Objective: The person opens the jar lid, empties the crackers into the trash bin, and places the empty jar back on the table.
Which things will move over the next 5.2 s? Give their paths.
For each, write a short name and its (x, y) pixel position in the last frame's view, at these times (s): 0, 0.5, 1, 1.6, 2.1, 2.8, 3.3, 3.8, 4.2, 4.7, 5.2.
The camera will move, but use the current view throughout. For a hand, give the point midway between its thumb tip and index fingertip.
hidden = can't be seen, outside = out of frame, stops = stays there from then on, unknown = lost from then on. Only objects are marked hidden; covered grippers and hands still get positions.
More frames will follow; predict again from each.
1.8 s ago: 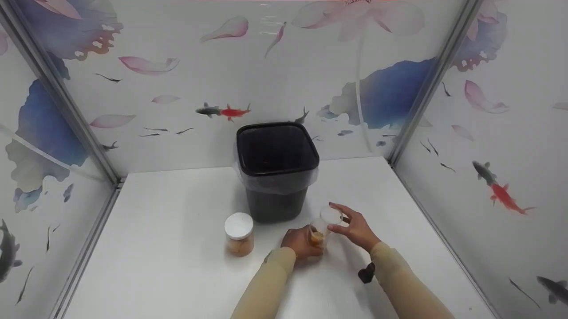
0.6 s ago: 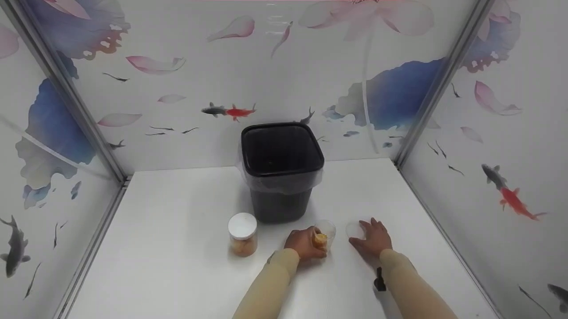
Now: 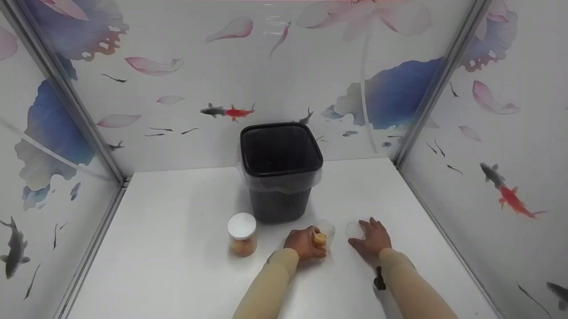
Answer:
clear plastic jar: (323, 237) (323, 237) (323, 236) (323, 235) (323, 237) (284, 251) (225, 198) (204, 147) (213, 137) (227, 137) (243, 140)
bunch of yellow crackers: (319, 239) (319, 240) (319, 239) (319, 239) (321, 241) (284, 259) (225, 205) (201, 155) (208, 146) (218, 142) (240, 144)
left hand: (326, 244) (326, 245) (325, 244) (326, 245) (328, 246) (293, 262) (238, 208) (212, 159) (212, 149) (222, 144) (236, 141)
right hand: (359, 231) (361, 217) (337, 174) (316, 164) (317, 161) stops

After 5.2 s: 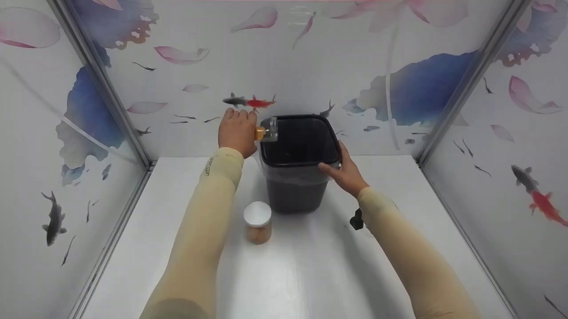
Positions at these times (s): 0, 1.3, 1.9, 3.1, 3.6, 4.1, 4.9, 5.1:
clear plastic jar: (263, 130) (271, 128) (277, 134) (300, 237) (318, 243) (324, 241) stops
bunch of yellow crackers: (259, 134) (284, 156) hidden hidden hidden hidden hidden hidden
left hand: (256, 131) (273, 123) (277, 123) (307, 239) (322, 244) (326, 242) (317, 246) (303, 250)

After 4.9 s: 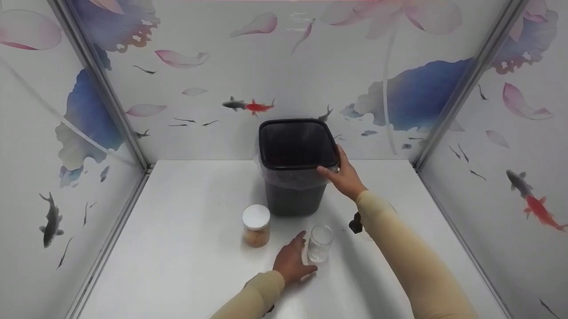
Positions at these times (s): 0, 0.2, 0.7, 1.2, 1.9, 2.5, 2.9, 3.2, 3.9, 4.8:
left hand: (315, 249) (301, 253) (241, 234) (253, 230) (262, 225) stops
right hand: (333, 157) (333, 157) (332, 157) (332, 157) (332, 157) (332, 157) (332, 157) (332, 157) (332, 157) (302, 187)

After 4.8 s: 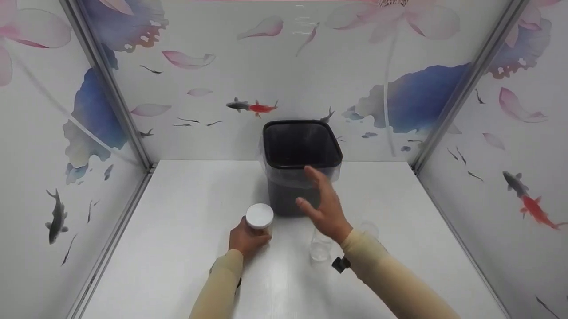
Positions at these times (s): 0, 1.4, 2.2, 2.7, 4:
right hand: (307, 185) (264, 214) stops

